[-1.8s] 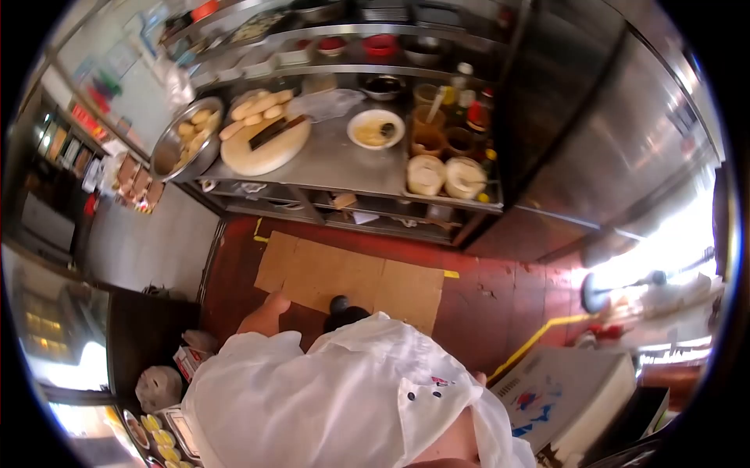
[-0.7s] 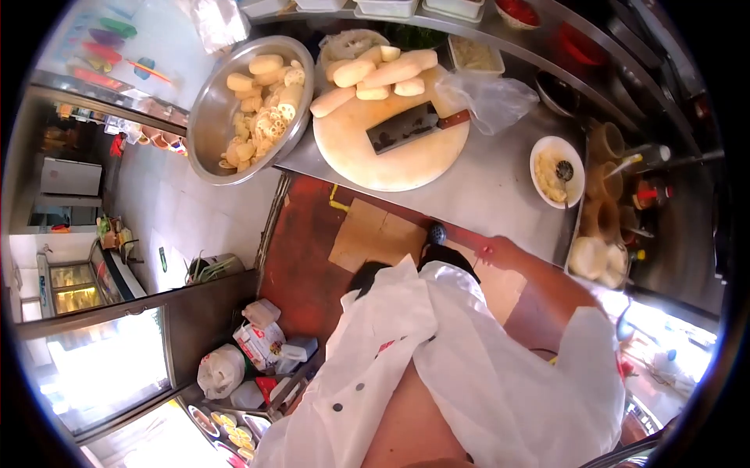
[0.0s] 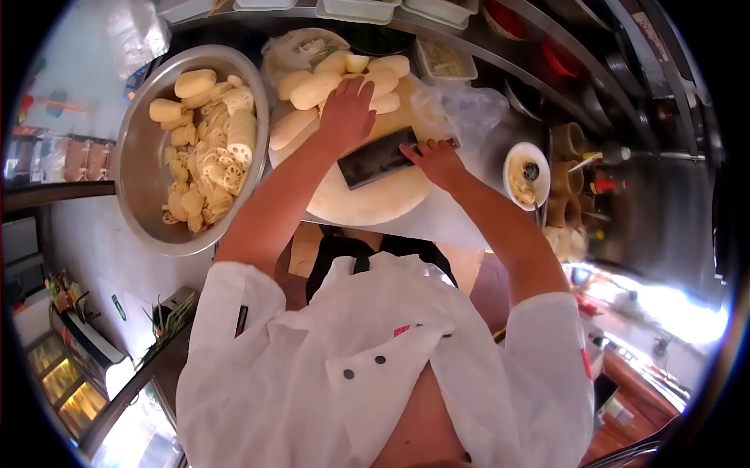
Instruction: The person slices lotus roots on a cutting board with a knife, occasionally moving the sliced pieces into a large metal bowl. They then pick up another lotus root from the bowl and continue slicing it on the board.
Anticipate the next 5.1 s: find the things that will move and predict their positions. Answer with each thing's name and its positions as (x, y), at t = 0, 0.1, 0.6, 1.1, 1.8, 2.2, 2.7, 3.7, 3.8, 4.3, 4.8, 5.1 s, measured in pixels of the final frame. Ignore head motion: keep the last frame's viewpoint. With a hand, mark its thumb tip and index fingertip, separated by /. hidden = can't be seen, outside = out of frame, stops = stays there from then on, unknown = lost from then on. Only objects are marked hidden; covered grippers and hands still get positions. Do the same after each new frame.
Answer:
cleaver with wooden handle: (383, 157) (386, 164) (434, 189) (439, 176) (407, 157) (407, 161) (395, 153) (383, 154) (386, 153) (386, 157) stops
peeled lotus root: (374, 84) (375, 82) (370, 97) (374, 181) (380, 171) stops
left hand: (371, 110)/(371, 87) (375, 106)/(375, 79) (387, 114)/(363, 96) (383, 190)/(374, 166) (385, 172)/(393, 164) (384, 167)/(393, 160) (384, 170)/(392, 161) (385, 171)/(389, 164) (386, 170)/(389, 164) (380, 172)/(387, 166) stops
right hand: (427, 163)/(406, 146) (429, 178)/(409, 159) (459, 224)/(460, 215) (460, 207)/(464, 208) (438, 191)/(443, 191) (441, 196)/(445, 198) (430, 191)/(434, 191) (414, 186)/(419, 189) (421, 191)/(423, 189) (430, 205)/(429, 195) (421, 202)/(422, 196) (424, 214)/(425, 197)

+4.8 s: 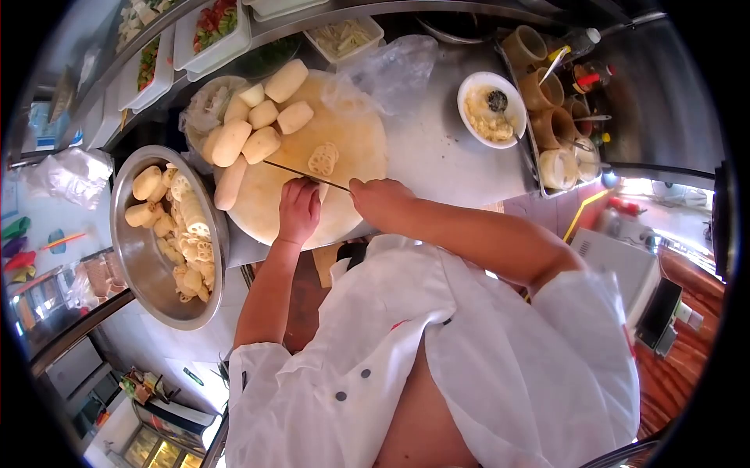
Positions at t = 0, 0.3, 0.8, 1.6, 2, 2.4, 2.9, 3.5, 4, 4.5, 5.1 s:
cleaver with wooden handle: (309, 175) (309, 177) (308, 180) (307, 186) (305, 187) (303, 189) (304, 189) (296, 196) (297, 195) (293, 198) (298, 202)
left hand: (316, 192)/(317, 186) (316, 193)/(317, 187) (315, 196)/(315, 187) (314, 201)/(315, 193) (314, 202)/(314, 195) (314, 203)/(313, 197) (313, 206)/(314, 198) (311, 209)/(312, 203) (311, 213)/(312, 207) (311, 214)/(311, 207) (309, 221)/(310, 211)
right hand: (364, 203)/(364, 195) (372, 215)/(367, 195) (377, 223)/(363, 198) (374, 233)/(363, 205) (369, 230)/(364, 206) (373, 229)/(360, 207) (370, 227)/(355, 205) (363, 236)/(356, 210) (362, 223)/(349, 208) (356, 226)/(347, 212) (357, 229)/(349, 215)

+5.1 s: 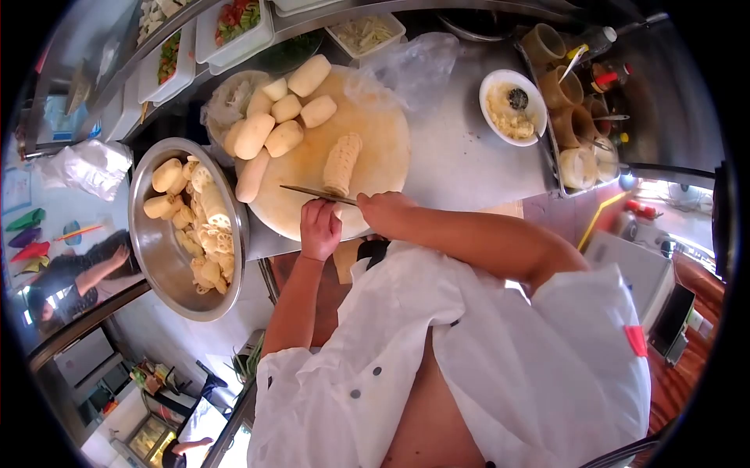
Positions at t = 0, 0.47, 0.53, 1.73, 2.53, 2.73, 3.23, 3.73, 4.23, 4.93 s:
cleaver with wooden handle: (321, 194) (317, 203) (317, 202) (313, 212) (309, 212) (308, 215) (308, 224) (334, 205) (349, 181) (328, 191)
peeled lotus root: (340, 168) (341, 173) (340, 173) (339, 174) (339, 174) (339, 175) (339, 177) (339, 164) (348, 139) (349, 141)
small bunch of lotus root slices: hidden hidden hidden hidden hidden hidden hidden (331, 233) (336, 216) (332, 202)
left hand: (332, 214)/(333, 204) (332, 217)/(332, 209) (332, 217)/(332, 210) (332, 224)/(333, 218) (332, 230)/(332, 221) (333, 231)/(333, 225) (333, 233)/(332, 226) (338, 238)/(331, 226) (339, 209)/(329, 199) (336, 207)/(335, 201)
right hand: (380, 223)/(372, 209) (378, 228)/(372, 215) (377, 228)/(371, 216) (374, 234)/(367, 222) (365, 234)/(357, 223) (364, 235)/(358, 223) (367, 244)/(361, 230) (378, 224)/(380, 213) (387, 200)/(395, 198) (384, 228)/(379, 210)

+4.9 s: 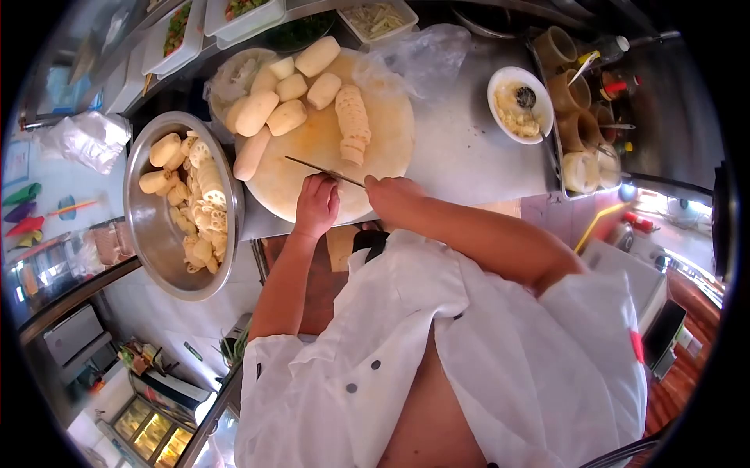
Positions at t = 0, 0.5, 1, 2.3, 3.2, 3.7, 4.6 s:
cleaver with wooden handle: (328, 172) (322, 174) (317, 178) (317, 182) (417, 129) (416, 139) (455, 115)
left hand: (335, 190)/(335, 183) (335, 192)/(335, 185) (333, 192)/(333, 187) (332, 195)/(331, 189) (363, 148)/(341, 110) (366, 145)/(345, 105) (367, 116)/(354, 85)
right hand: (383, 214)/(380, 195) (379, 210)/(373, 194) (370, 212)/(371, 197) (365, 211)/(370, 200) (433, 157)/(438, 167) (432, 171)/(437, 181) (467, 136)/(471, 146)

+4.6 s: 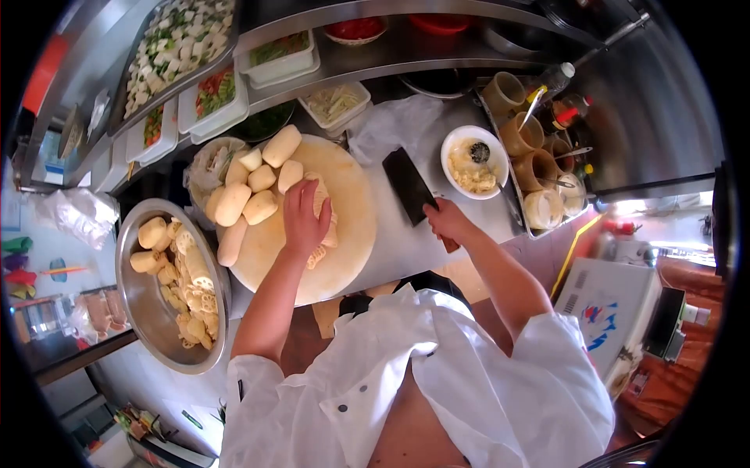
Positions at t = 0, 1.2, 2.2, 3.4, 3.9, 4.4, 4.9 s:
cleaver with wooden handle: (411, 188) (388, 213) (385, 204) (351, 199) (176, 313) (274, 221) (398, 217)
peeled lotus root: (323, 211) (314, 210) (314, 210) (328, 192) (182, 312) (198, 298) (198, 298)
clear plastic bag: (394, 126) (151, 185) stops
left hand: (329, 205)/(314, 179) (144, 198)/(127, 194) (260, 249)/(256, 221) (346, 206)/(325, 180) (177, 313)/(157, 313) (189, 325)/(183, 318) (326, 253)/(312, 238)
right hand: (425, 206)/(429, 215) (411, 240)/(420, 249) (399, 231)/(404, 239) (364, 230)/(369, 235) (201, 325)/(214, 325) (302, 249)/(317, 255) (420, 240)/(426, 246)

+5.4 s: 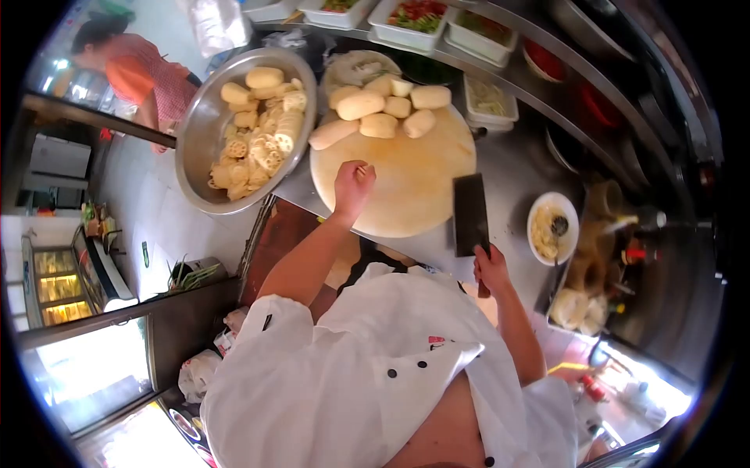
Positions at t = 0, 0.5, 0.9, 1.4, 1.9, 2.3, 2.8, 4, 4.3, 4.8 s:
cleaver with wooden handle: (471, 219) (459, 214) (456, 218) (473, 219) (446, 197) (425, 181) (411, 176) (402, 176) stops
peeled lotus root: (360, 104) (360, 104) (364, 102) (372, 156) (390, 185) (392, 187) (393, 188) (390, 191) stops
small bunch of lotus root slices: (362, 172) (235, 155) (237, 148) stops
left hand: (369, 168)/(363, 165) (237, 149)/(230, 142) (364, 118)/(366, 88) (382, 158)/(376, 139) (392, 190)/(394, 169) (394, 188)/(402, 185) (393, 188)/(405, 183) (387, 192)/(397, 186) stops
right hand: (476, 248)/(477, 256) (459, 242)/(462, 252) (452, 246)/(453, 256) (481, 248)/(482, 257) (460, 230)/(465, 237) (441, 220)/(447, 226) (430, 214)/(435, 220) (420, 214)/(426, 217) (421, 217)/(425, 220) (415, 215)/(421, 218)

